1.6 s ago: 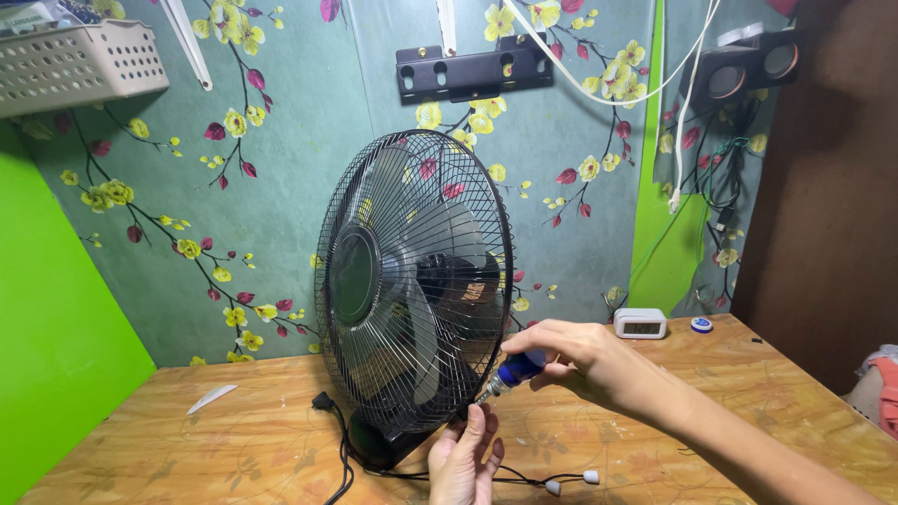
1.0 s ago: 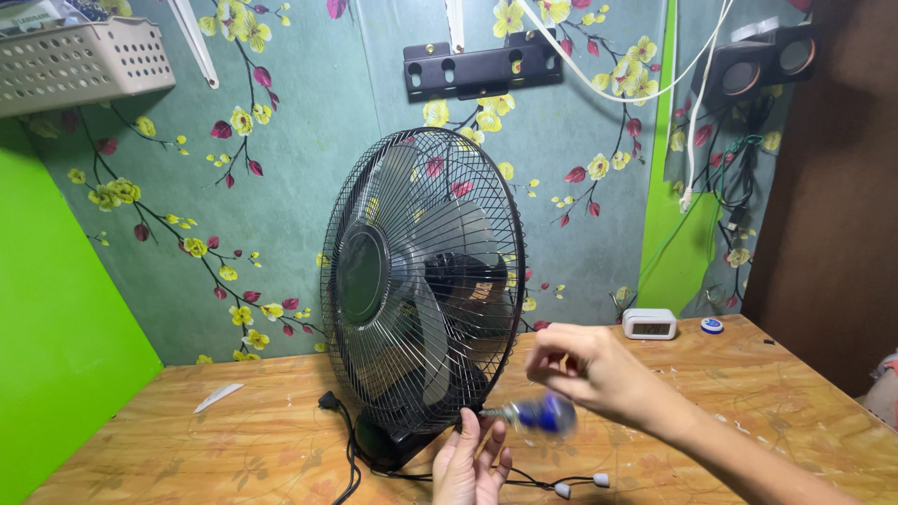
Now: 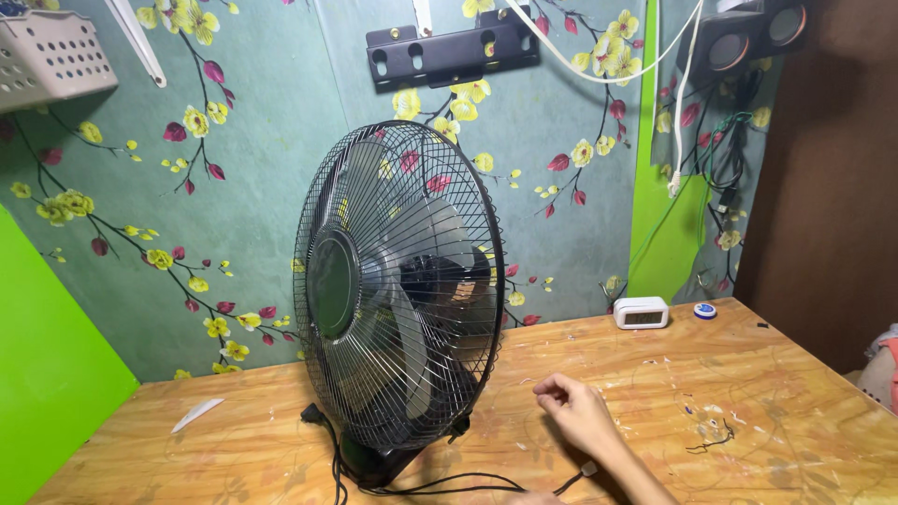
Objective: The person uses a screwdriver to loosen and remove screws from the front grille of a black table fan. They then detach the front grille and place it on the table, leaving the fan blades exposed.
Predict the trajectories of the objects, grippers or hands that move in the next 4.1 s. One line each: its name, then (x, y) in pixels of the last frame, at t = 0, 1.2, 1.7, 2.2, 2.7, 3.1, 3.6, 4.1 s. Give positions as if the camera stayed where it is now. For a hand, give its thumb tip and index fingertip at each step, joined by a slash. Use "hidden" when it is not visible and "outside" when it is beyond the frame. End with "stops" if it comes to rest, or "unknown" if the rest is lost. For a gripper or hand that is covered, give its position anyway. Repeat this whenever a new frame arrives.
stubby blue-handled screwdriver: hidden (519, 383) (503, 403) (496, 396) (492, 391) (499, 373) (500, 387) (498, 384)
left hand: outside/(556, 504) (457, 432)/(469, 422) (452, 431)/(460, 434) (456, 431)/(466, 431) (468, 409)/(471, 413) stops
right hand: (543, 396)/(541, 390) (517, 379)/(524, 364) (512, 418)/(501, 392) (501, 412)/(499, 386) (521, 393)/(463, 341) (502, 382)/(518, 349) (518, 401)/(501, 353) (531, 385)/(500, 356)

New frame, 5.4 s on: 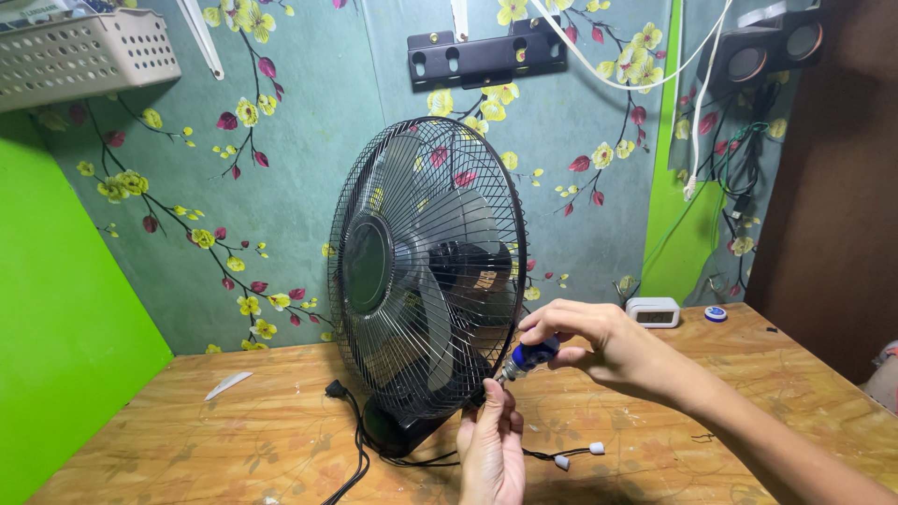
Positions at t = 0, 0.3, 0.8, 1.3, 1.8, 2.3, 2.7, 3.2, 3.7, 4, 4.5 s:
left hand: (488, 384)/(489, 388) (493, 385)/(490, 387) (491, 385)/(492, 388) (489, 384)/(489, 386) (483, 389)/(499, 393) (519, 395)/(499, 355) (527, 386)/(515, 348) (529, 382)/(508, 348) (525, 379)/(506, 344) (524, 381)/(505, 345) (527, 383)/(510, 350)
right hand: (553, 360)/(536, 335) (535, 353)/(546, 335) (532, 357)/(535, 323) (556, 357)/(534, 337) (545, 373)/(529, 351) (559, 360)/(522, 345) (542, 376)/(531, 322) (541, 373)/(527, 327) (545, 363)/(526, 323) (529, 358)/(539, 337) (531, 359)/(544, 339)

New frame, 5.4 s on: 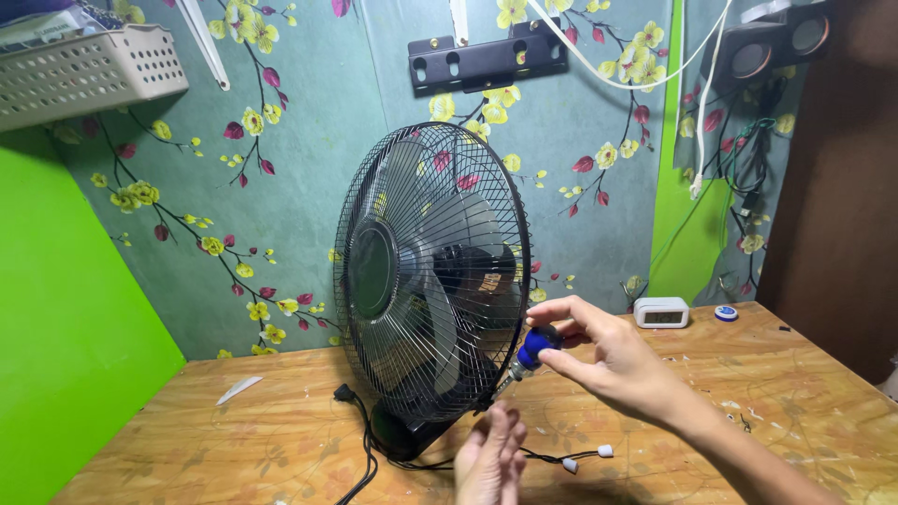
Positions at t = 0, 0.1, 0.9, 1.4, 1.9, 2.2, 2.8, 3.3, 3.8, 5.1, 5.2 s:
left hand: (496, 412)/(505, 411) (505, 396)/(512, 394) (494, 370)/(505, 371) (504, 378)/(503, 386) (514, 377)/(513, 371) (502, 376)/(505, 375) stops
right hand: (542, 354)/(533, 311) (547, 359)/(530, 315) (552, 357)/(540, 323) (547, 355)/(536, 321) (543, 348)/(538, 315) (551, 355)/(532, 322) (553, 362)/(535, 318) (545, 348)/(537, 319) (550, 364)/(543, 327) (545, 363)/(537, 312) (545, 359)/(538, 314)

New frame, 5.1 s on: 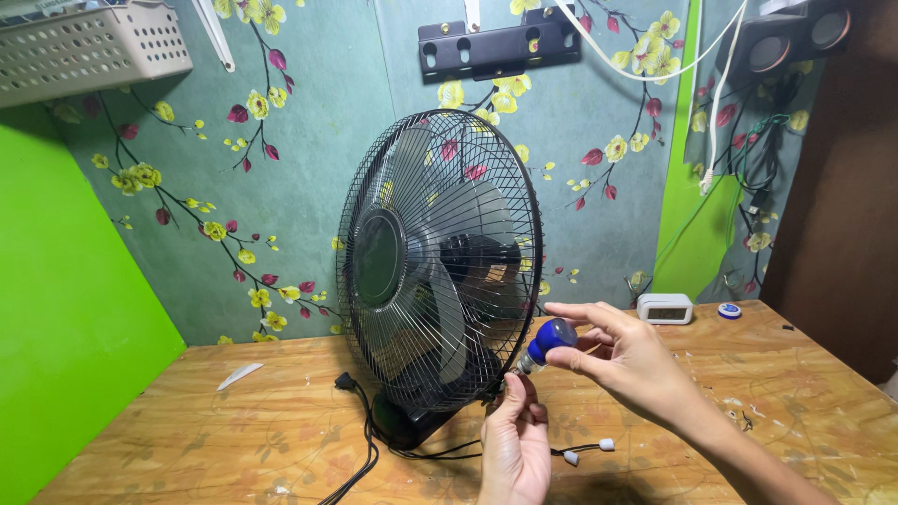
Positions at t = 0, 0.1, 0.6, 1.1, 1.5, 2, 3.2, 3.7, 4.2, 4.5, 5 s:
stubby blue-handled screwdriver: (542, 348) (543, 347) (542, 345) (541, 347) (547, 350) (551, 358) (583, 385) (565, 358) (563, 349) stops
left hand: (507, 376)/(510, 377) (508, 377)/(511, 377) (507, 373)/(511, 378) (504, 375)/(507, 381) (502, 379)/(507, 380) (508, 379)/(506, 378) (446, 408)/(461, 408) (431, 414)/(456, 408) (384, 383)/(406, 402) (383, 385)/(405, 400) (387, 387)/(415, 402)
right hand: (554, 359)/(547, 308) (554, 355)/(548, 310) (551, 360)/(544, 300) (558, 362)/(542, 303) (554, 365)/(549, 311) (551, 381)/(546, 313) (543, 330)/(541, 331) (513, 335)/(532, 338) (515, 318)/(534, 305) (514, 320)/(532, 302) (508, 319)/(540, 300)

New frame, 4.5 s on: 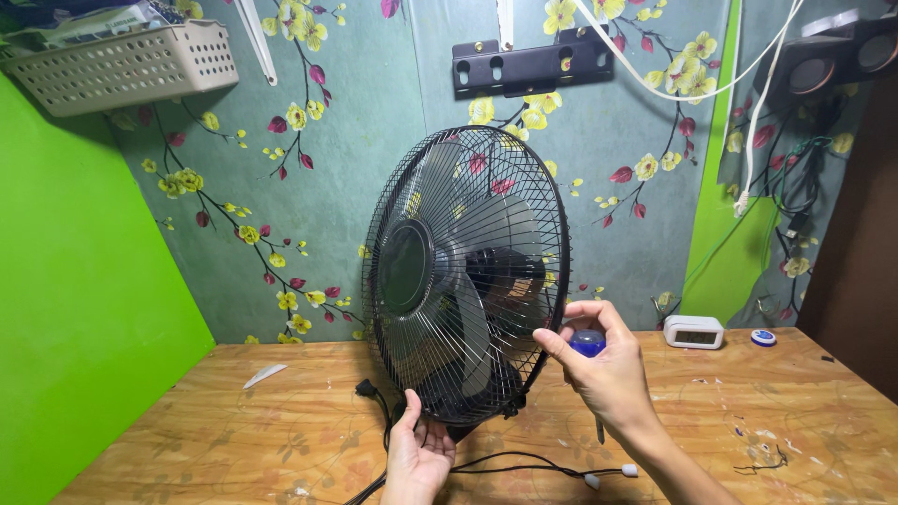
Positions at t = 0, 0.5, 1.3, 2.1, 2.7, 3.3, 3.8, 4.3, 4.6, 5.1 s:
stubby blue-handled screwdriver: (591, 368) (590, 368) (590, 371) (566, 396) (563, 405) (571, 418) (527, 412) (490, 409) (410, 443) (399, 452)
black wire front fan grille: (436, 274) (439, 274) (441, 273) (440, 272) (431, 281) (437, 288) (420, 296) (397, 319) (299, 357) (232, 435)
black plastic grille rim ring: (470, 275) (474, 275) (475, 275) (464, 272) (462, 272) (409, 284) (421, 319) (351, 323) (233, 359) (183, 437)
left hand: (407, 393)/(427, 408) (411, 394)/(437, 411) (412, 391)/(430, 403) (415, 391)/(427, 404) (412, 394)/(409, 403) (429, 403)/(403, 394) (380, 440)/(397, 450) (341, 427)/(364, 438) (204, 467)/outside outside
right hand: (542, 336)/(562, 318) (537, 334)/(570, 316) (544, 335)/(567, 329) (519, 381)/(545, 385) (529, 381)/(538, 368) (528, 380)/(532, 354) (487, 395)/(490, 389) (447, 402)/(452, 399) (370, 431)/(382, 430) (315, 458)/(330, 467)

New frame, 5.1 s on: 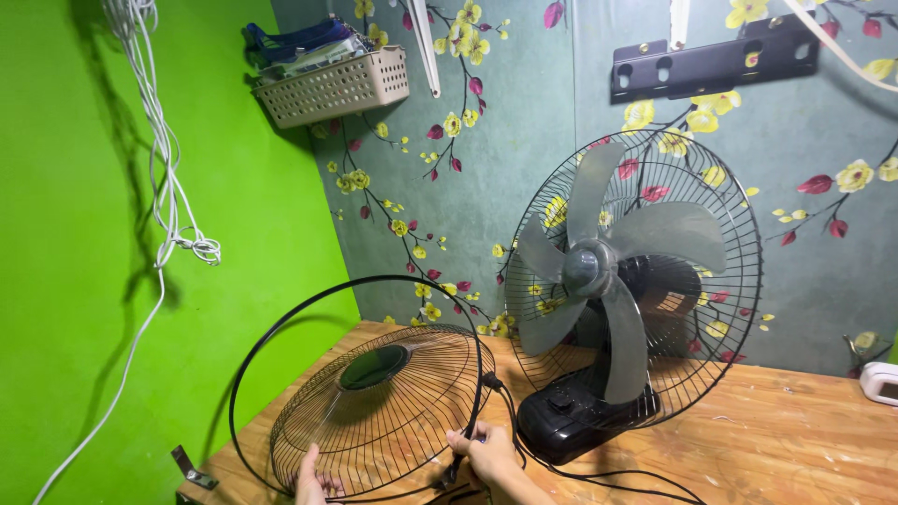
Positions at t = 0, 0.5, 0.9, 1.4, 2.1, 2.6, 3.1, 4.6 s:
stubby blue-handled screwdriver: (536, 442) (524, 448) (515, 453) (820, 499) outside outside outside outside
black plastic grille rim ring: (356, 389) (370, 398) (359, 343) (608, 296) outside outside (879, 391) outside
left hand: (312, 439)/(325, 456) (306, 449)/(281, 471) (421, 434)/(411, 421) outside/(706, 482) outside outside outside outside
right hand: (448, 433)/(460, 445) (453, 431)/(459, 449) (500, 394)/(499, 411) (816, 412)/(794, 425) outside outside outside outside

